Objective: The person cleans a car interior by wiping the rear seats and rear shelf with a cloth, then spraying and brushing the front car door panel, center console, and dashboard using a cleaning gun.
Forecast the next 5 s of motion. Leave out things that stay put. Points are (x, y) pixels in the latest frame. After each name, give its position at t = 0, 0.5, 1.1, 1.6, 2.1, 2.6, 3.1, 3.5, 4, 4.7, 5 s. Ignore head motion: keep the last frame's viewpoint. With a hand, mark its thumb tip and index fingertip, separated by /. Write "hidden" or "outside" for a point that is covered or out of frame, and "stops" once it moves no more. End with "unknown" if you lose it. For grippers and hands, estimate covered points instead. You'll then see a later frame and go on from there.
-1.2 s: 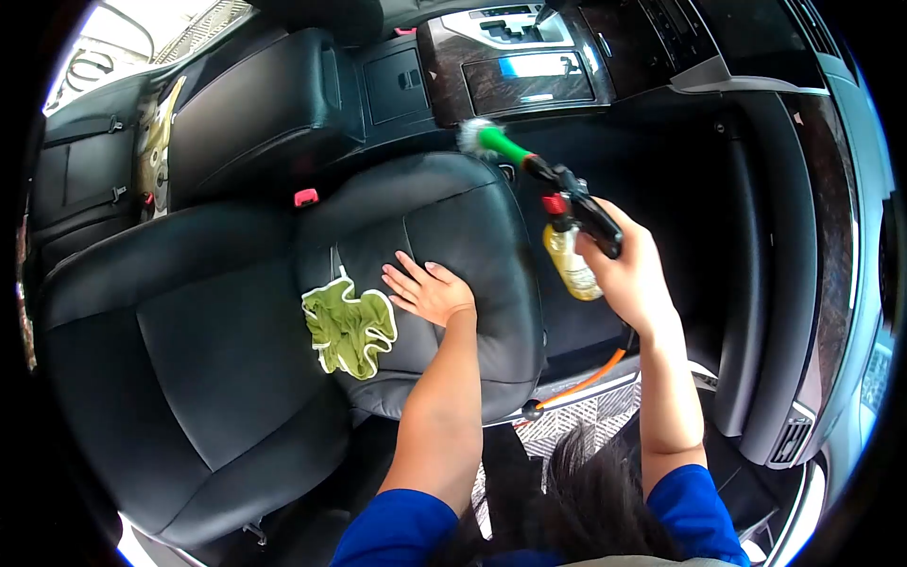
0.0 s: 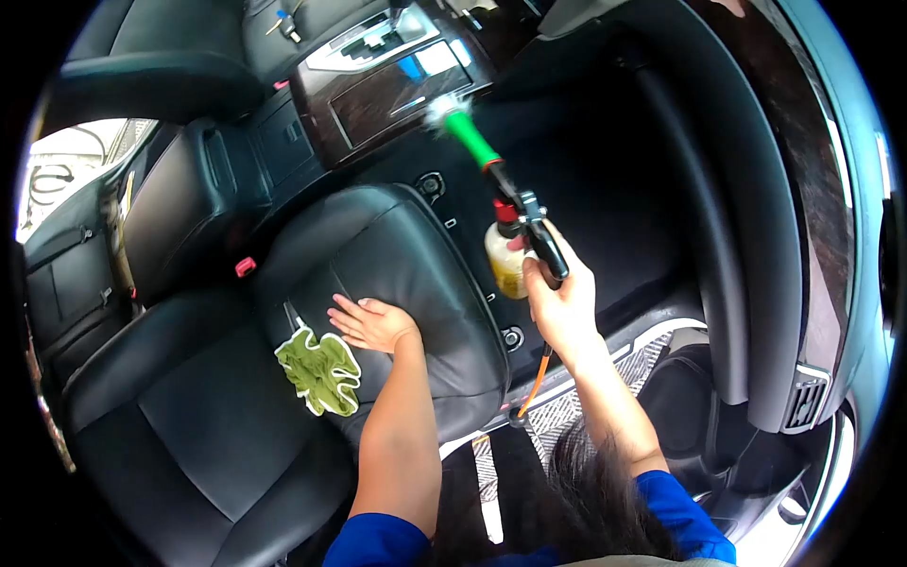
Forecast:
cleaning gun with green brush nozzle and bottle: (513, 201) (601, 206) (517, 171) (529, 194) (614, 175) (591, 175) (623, 209) (710, 242) hidden hidden hidden
right hand: (526, 270)/(526, 227) (583, 308)/(601, 263) (536, 262)/(534, 209) (544, 264)/(552, 225) (608, 187)/(625, 170) (581, 225)/(596, 202) (603, 288)/(617, 263) (671, 352)/(696, 319) unknown

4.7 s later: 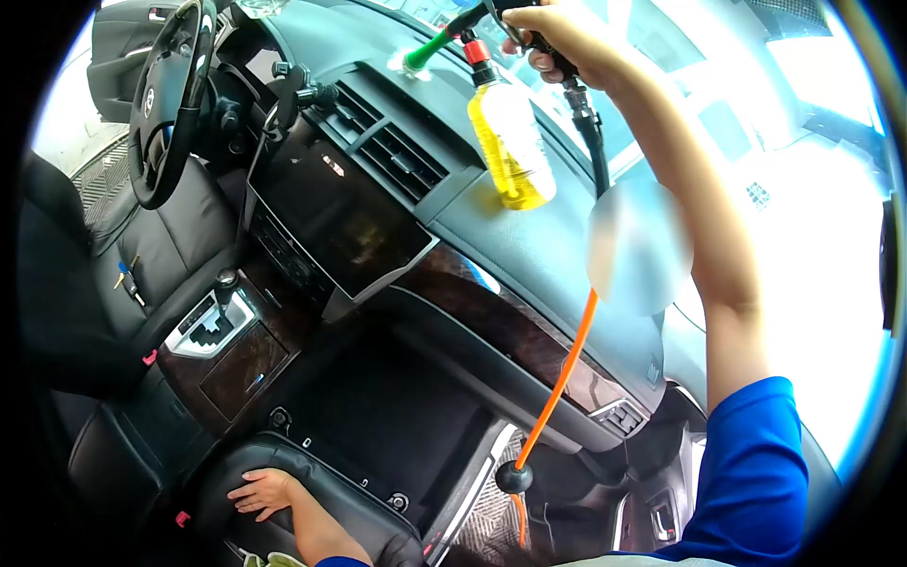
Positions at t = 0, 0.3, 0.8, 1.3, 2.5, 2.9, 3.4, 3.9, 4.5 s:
cleaning gun with green brush nozzle and bottle: (482, 60) (579, 164) (536, 134) (486, 71) (613, 199) (543, 117) (615, 207) (655, 265) (662, 283)
right hand: (523, 26)/(520, 38) (608, 138)/(611, 146) (589, 122)/(588, 118) (496, 43)/(494, 44) (602, 162)/(607, 174) (547, 95)/(555, 94) (620, 175)/(624, 184) (660, 242)/(661, 244) (667, 244)/(666, 257)

